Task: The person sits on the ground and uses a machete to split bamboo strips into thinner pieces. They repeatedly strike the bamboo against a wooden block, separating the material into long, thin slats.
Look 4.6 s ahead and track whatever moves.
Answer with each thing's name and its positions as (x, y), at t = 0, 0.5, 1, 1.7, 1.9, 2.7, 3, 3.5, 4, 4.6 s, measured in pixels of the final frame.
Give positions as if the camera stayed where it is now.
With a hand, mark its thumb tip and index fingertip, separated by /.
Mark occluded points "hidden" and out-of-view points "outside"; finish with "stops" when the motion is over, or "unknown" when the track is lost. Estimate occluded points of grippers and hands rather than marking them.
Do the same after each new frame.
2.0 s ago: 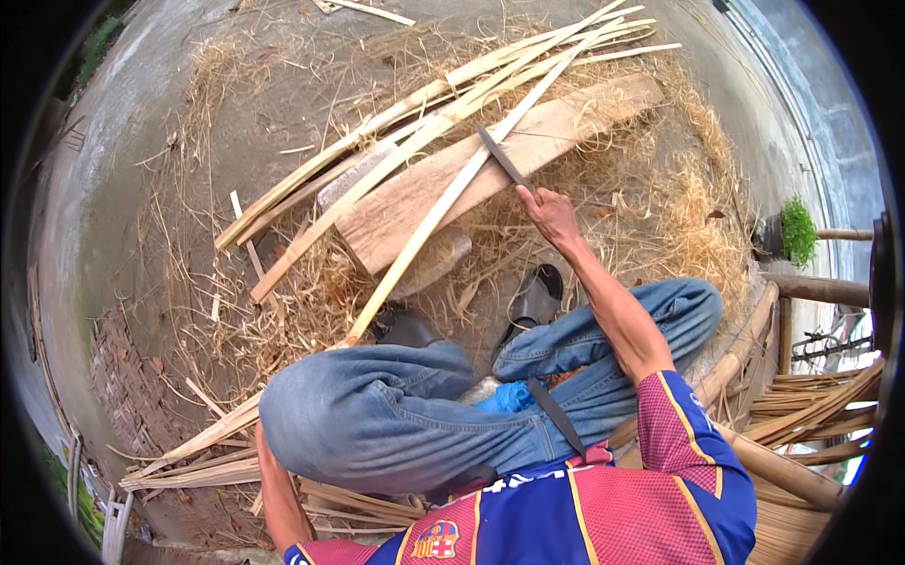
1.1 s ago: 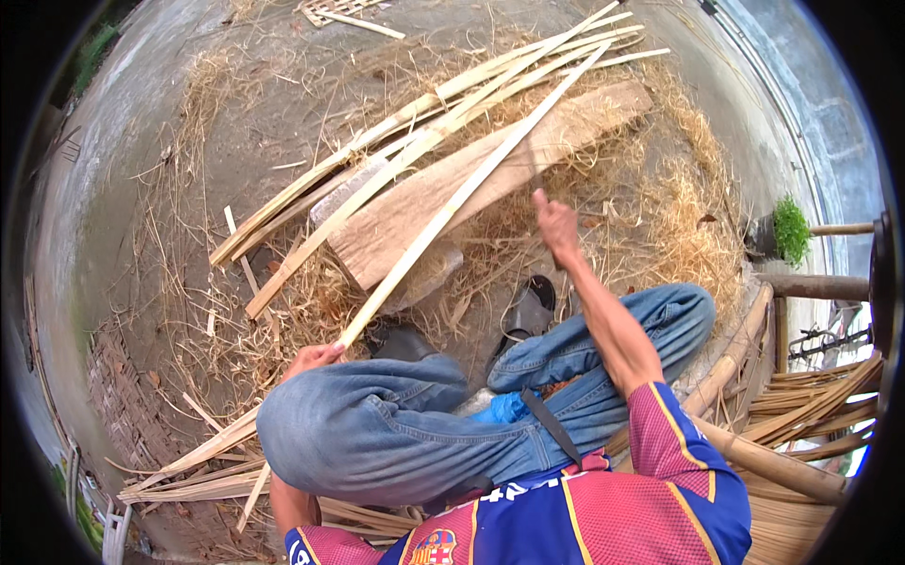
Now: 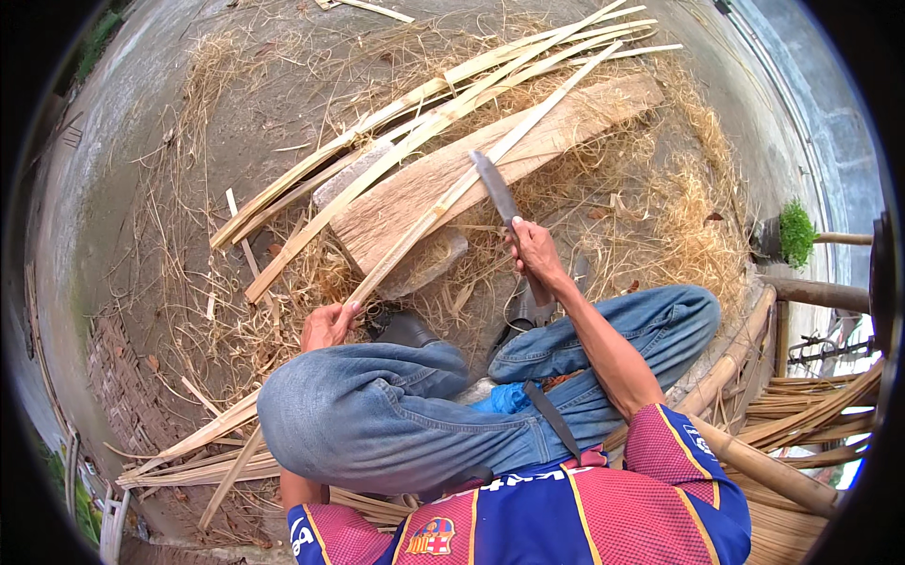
steel machete with wooden handle: (503, 202) (503, 212) (494, 213) (463, 246) (447, 271) (447, 241) (490, 211) (465, 229) (590, 155) (454, 220)
long pale bamboo strip with bent end: (396, 254) (391, 255) (391, 257) (398, 266) (402, 258) (391, 255) (388, 257) (380, 266) (362, 280) (375, 265)
left hand: (356, 302)/(350, 326) (351, 303)/(345, 330) (353, 300)/(349, 312) (370, 306)/(365, 289) (370, 304)/(365, 287) (364, 286)/(353, 314) (336, 320)/(328, 345) (307, 353)/(308, 371) (259, 398)/(265, 410) (321, 344)/(311, 358)
right hand: (514, 222)/(509, 243) (503, 231)/(500, 258) (490, 243)/(491, 256) (476, 269)/(502, 278) (473, 274)/(503, 281) (464, 257)/(486, 266) (505, 229)/(527, 246) (495, 231)/(520, 244) (586, 170)/(591, 201) (482, 228)/(506, 247)

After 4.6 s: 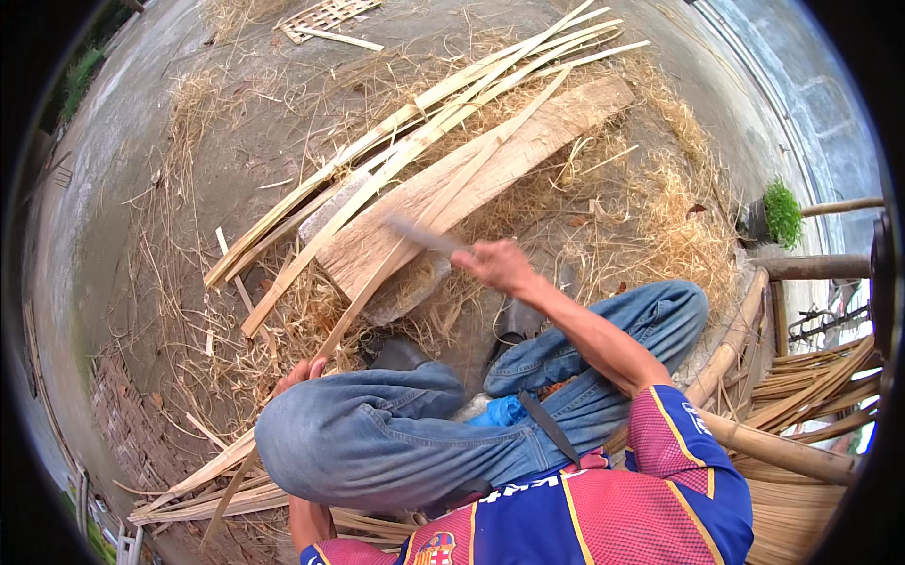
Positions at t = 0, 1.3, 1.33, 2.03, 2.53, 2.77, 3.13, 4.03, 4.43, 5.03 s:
steel machete with wooden handle: (438, 243) (458, 228) (454, 228) (468, 206) (428, 258) (470, 218) (450, 248) (525, 184) (530, 185) (443, 239)
long pale bamboo strip with bent end: (366, 292) (366, 299) (366, 297) (355, 301) (368, 291) (366, 295) (358, 299) (350, 303) stops
left hand: (319, 372)/(311, 386) (343, 331)/(339, 363) (344, 330)/(340, 361) (293, 379)/(299, 400) (357, 298)/(356, 323) (353, 306)/(346, 337) (335, 318)/(330, 347) (317, 328)/(310, 354) (322, 330)/(314, 357) (350, 314)/(342, 327)
right hand: (466, 248)/(492, 264) (455, 272)/(482, 277) (454, 274)/(481, 281) (489, 221)/(514, 240) (450, 265)/(475, 288) (478, 247)/(500, 261) (475, 262)/(504, 270) (529, 209)/(548, 232) (543, 200)/(559, 230) (463, 263)/(487, 275)

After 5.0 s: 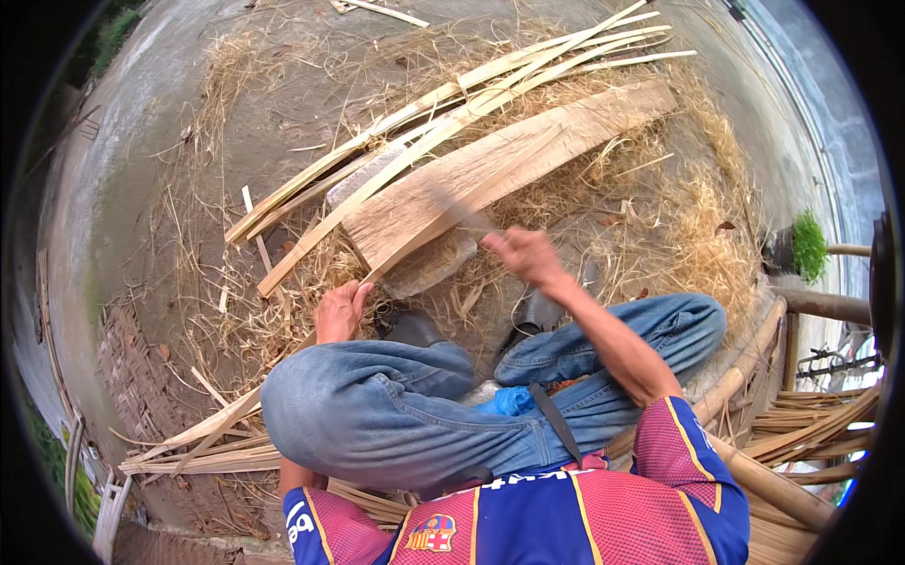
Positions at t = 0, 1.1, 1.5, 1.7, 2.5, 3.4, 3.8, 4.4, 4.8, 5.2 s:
steel machete with wooden handle: (471, 219) (529, 171) (523, 176) (416, 271) (600, 161) (451, 235) (500, 207) (533, 178) (520, 201) (531, 189)
long pale bamboo strip with bent end: (373, 277) (371, 282) (371, 282) (364, 277) (365, 279) (378, 280) (370, 286) (371, 293) (362, 288) (355, 294)
left hand: (368, 285)/(359, 298) (341, 317)/(333, 335) (359, 303)/(352, 282) (358, 291)/(353, 271) (356, 292)/(359, 285) (375, 288)/(367, 306) (348, 319)/(340, 334) (347, 324)/(344, 304) (343, 312)/(341, 293) (335, 321)/(333, 304)
right hand: (488, 245)/(511, 260) (547, 176)/(567, 203) (523, 201)/(536, 229) (446, 280)/(469, 288) (594, 175)/(595, 208) (473, 251)/(494, 263) (522, 218)/(545, 236) (534, 202)/(549, 230) (520, 229)/(537, 249) (552, 203)/(565, 231)

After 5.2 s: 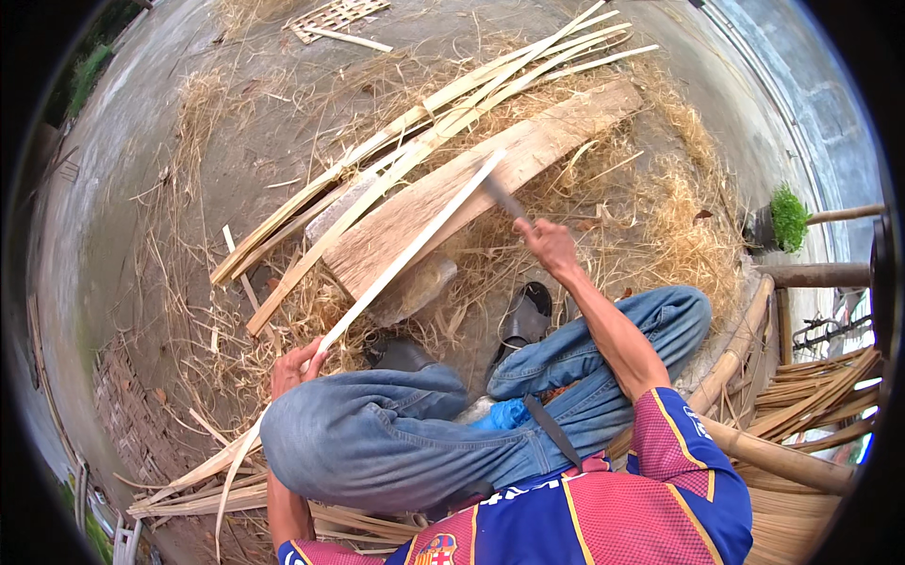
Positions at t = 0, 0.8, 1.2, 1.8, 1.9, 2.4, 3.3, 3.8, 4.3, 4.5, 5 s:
steel machete with wooden handle: (509, 205) (461, 232) (448, 260) (459, 253) (433, 278) (464, 253) (429, 297) (440, 289) (523, 174) (513, 235) (513, 235)
long pale bamboo strip with bent end: (344, 323) (349, 320) (359, 298) (357, 302) (358, 300) (357, 304) (392, 302) (389, 304) (332, 326) (275, 378) (293, 441)
left hand: (326, 352)/(323, 335) (328, 348)/(324, 374) (341, 316)/(336, 342) (341, 317)/(336, 343) (340, 317)/(334, 344) (339, 320)/(333, 348) (391, 301)/(384, 334) (385, 306)/(378, 339) (288, 375)/(285, 390) (213, 423)/(216, 430) (357, 404)/(367, 404)
right hand: (530, 217)/(546, 243) (475, 243)/(475, 262) (465, 269)/(468, 298) (464, 275)/(464, 302) (463, 274)/(463, 301) (453, 282)/(460, 307) (457, 303)/(485, 304) (469, 285)/(496, 287) (505, 202)/(512, 173) (458, 238)/(448, 220) (417, 364)/(412, 359)

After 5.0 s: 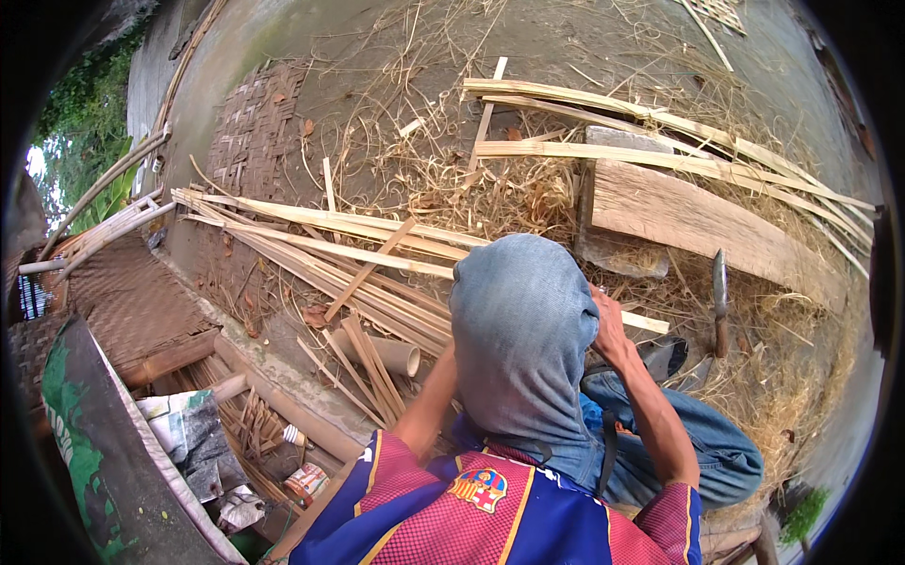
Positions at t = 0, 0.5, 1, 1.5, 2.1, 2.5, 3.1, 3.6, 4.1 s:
steel machete with wooden handle: (720, 299) (720, 299) (720, 299) (718, 298) (740, 288) (745, 268) (747, 267) (687, 268) (730, 254)
long pale bamboo strip with bent end: (403, 263) (368, 261) (333, 262) hidden hidden hidden hidden hidden hidden
long wide tan bamboo strip: (679, 162) (679, 162) (679, 162) (679, 162) (711, 165) (721, 233) (701, 239) (684, 243) (686, 240)
left hand: (480, 285)/(487, 293) (425, 273)/(423, 271) (365, 275)/(358, 273) (536, 165)/(536, 136) (579, 160)/(558, 158) (591, 234)/(567, 242) (558, 241)/(531, 258) (410, 259)/(393, 273) (361, 260)/(347, 271)
right hand: (571, 306)/(569, 299) (583, 286)/(585, 278) (708, 282)/(709, 278) (705, 318)/(725, 310) (717, 307)/(724, 311) (735, 286)/(734, 305) (716, 282)/(703, 307) (704, 286)/(697, 309) (725, 286)/(718, 308)

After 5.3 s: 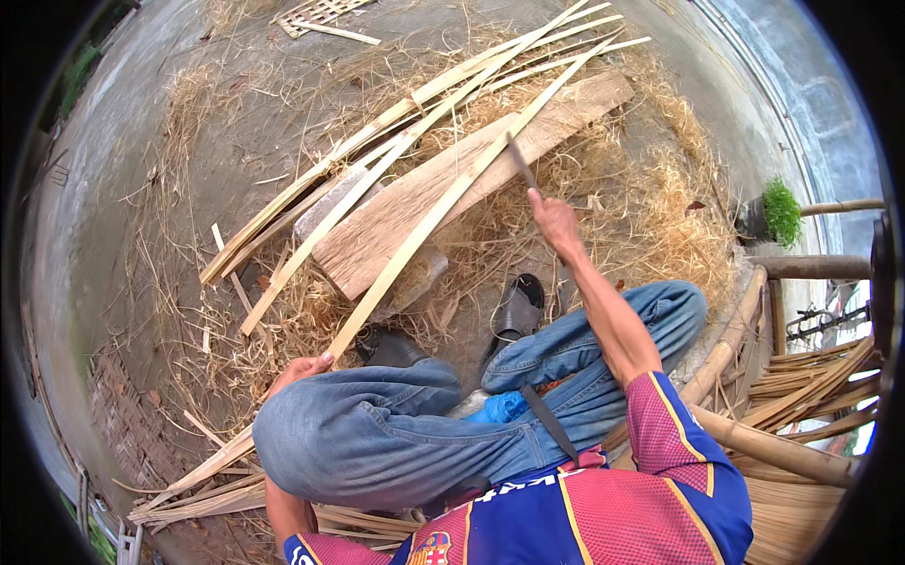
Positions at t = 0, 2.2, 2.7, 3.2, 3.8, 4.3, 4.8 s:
steel machete with wooden handle: (527, 175) (488, 208) (469, 248) (381, 323) (388, 294) (393, 300) (406, 273)
long wide tan bamboo strip: (444, 205) (450, 177) (441, 181) (458, 169) (441, 198) (440, 204) (442, 207)
left hand: (327, 353)/(328, 379) (309, 338)/(308, 367) (336, 300)/(326, 323) (456, 180)/(425, 167) (479, 208)/(460, 144) stops
right hand: (511, 206)/(527, 234) (478, 242)/(485, 261) (469, 269)/(477, 283) (393, 336)/(403, 349) (414, 304)/(422, 289) (416, 324)/(424, 309) (399, 317)/(417, 332)

